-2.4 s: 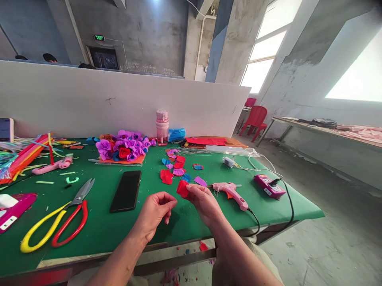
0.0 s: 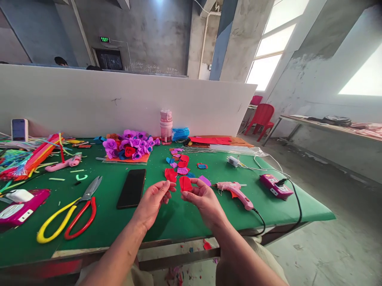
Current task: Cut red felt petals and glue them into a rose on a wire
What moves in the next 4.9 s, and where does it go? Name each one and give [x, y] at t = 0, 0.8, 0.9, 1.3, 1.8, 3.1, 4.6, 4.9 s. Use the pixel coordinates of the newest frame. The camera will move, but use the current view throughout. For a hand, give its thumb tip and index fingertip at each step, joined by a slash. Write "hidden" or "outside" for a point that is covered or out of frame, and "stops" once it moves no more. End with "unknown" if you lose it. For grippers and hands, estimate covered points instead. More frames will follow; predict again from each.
red felt petal on a thin wire stem: [186, 185] [178, 193] [177, 193] [180, 190] [181, 190] [178, 187] stops
left hand: [171, 182]/[177, 186] [175, 185]/[174, 190] [175, 185]/[174, 190] [172, 183]/[176, 183] [179, 191]/[181, 188] stops
right hand: [183, 193]/[186, 183] [175, 201]/[175, 193] [175, 201]/[174, 195] [177, 199]/[176, 194] [180, 200]/[177, 195] [177, 197]/[177, 198] [179, 192]/[180, 199] [176, 195]/[176, 199]

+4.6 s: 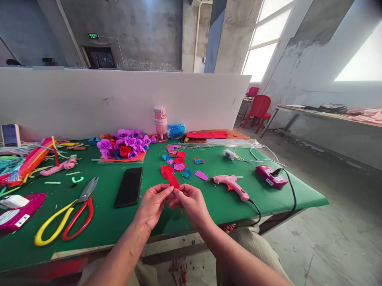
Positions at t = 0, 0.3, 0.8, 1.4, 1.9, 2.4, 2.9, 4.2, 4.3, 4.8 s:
red felt petal on a thin wire stem: [175, 184] [172, 183] [171, 183] [173, 184] [170, 184] [180, 192] [181, 193] [180, 195] [180, 194] [171, 183]
left hand: [174, 188]/[173, 188] [173, 187]/[170, 187] [173, 186]/[168, 187] [171, 186]/[170, 186] [172, 187]/[171, 188] [179, 198]/[178, 201] [181, 199]/[178, 202] [184, 200]/[180, 203] [183, 199]/[179, 202] [171, 188]/[169, 189]
right hand: [173, 188]/[175, 195] [170, 191]/[171, 196] [171, 192]/[171, 197] [174, 190]/[174, 194] [172, 190]/[173, 195] [179, 192]/[179, 193] [180, 192]/[182, 195] [177, 189]/[181, 196] [179, 185]/[180, 195] [169, 199]/[171, 202]

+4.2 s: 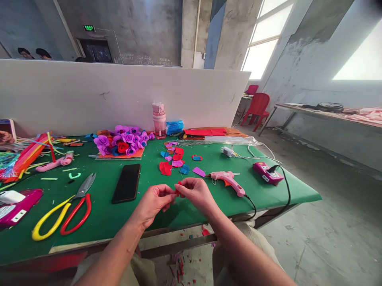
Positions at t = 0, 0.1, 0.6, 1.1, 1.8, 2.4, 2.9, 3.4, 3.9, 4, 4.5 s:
red felt petal on a thin wire stem: [177, 191] [177, 190] [169, 179] [165, 180] [162, 180] [157, 182] [168, 177] [168, 182] [173, 186] stops
left hand: [181, 195]/[177, 198] [181, 195]/[176, 197] [169, 184]/[167, 185] [168, 185]/[168, 186] [167, 185]/[162, 191] [166, 185]/[163, 189] [169, 181]/[172, 183] [172, 191]/[167, 194] [175, 195]/[173, 200] [175, 196]/[173, 200] [175, 194]/[172, 197]
right hand: [174, 185]/[178, 192] [176, 181]/[178, 191] [166, 194]/[169, 198] [165, 199]/[168, 203] [166, 200]/[168, 204] [164, 202]/[167, 205] [168, 195]/[169, 199] [178, 183]/[174, 185] [174, 190]/[173, 191] [174, 190]/[174, 192] [186, 173]/[178, 178]

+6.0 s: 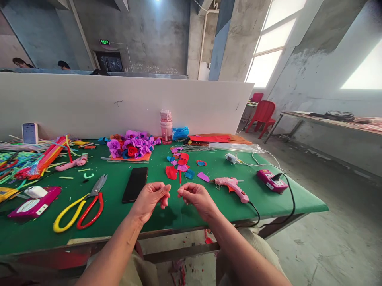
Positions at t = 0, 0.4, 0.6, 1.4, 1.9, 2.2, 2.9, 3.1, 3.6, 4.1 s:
red felt petal on a thin wire stem: [180, 180] [171, 187] [173, 185] [167, 204] [183, 238] [186, 228] [182, 219] [180, 217] [180, 214] [197, 222]
left hand: [172, 186]/[170, 194] [169, 181]/[177, 187] [170, 183]/[176, 186] [171, 209]/[171, 209] [187, 241]/[185, 236] [193, 236]/[190, 231] [188, 231]/[185, 226] [186, 228]/[182, 224] [187, 227]/[185, 225] [203, 236]/[197, 238]
right hand: [178, 190]/[180, 194] [171, 201]/[173, 205] [172, 198]/[174, 203] [170, 229]/[169, 227] [190, 271]/[186, 260] [196, 257]/[192, 251] [186, 240]/[185, 239] [186, 250]/[182, 238] [191, 240]/[186, 230] [200, 236]/[192, 228]

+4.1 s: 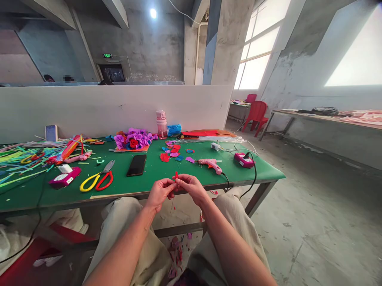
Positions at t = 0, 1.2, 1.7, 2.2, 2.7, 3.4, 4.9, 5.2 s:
red felt petal on a thin wire stem: [176, 176] [177, 175] [174, 174] [170, 173] [176, 175] [177, 175] [192, 167] [191, 167]
right hand: [176, 180]/[173, 180] [175, 180]/[175, 183] [179, 176]/[175, 180] [173, 189]/[173, 192] [177, 179]/[174, 181] [177, 182]/[176, 182] [190, 171]/[190, 171] [189, 171]/[188, 172]

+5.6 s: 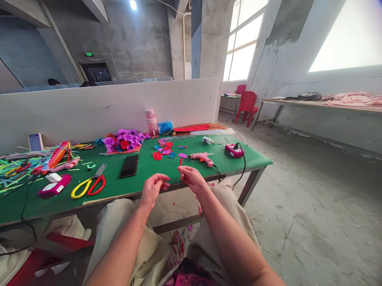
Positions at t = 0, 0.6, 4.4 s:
red felt petal on a thin wire stem: [181, 164] [175, 171] [165, 145]
left hand: [162, 178]/[167, 178] [160, 176]/[163, 179] [167, 195]/[166, 198]
right hand: [179, 167]/[179, 168] [173, 177]/[174, 177] [166, 142]/[167, 145]

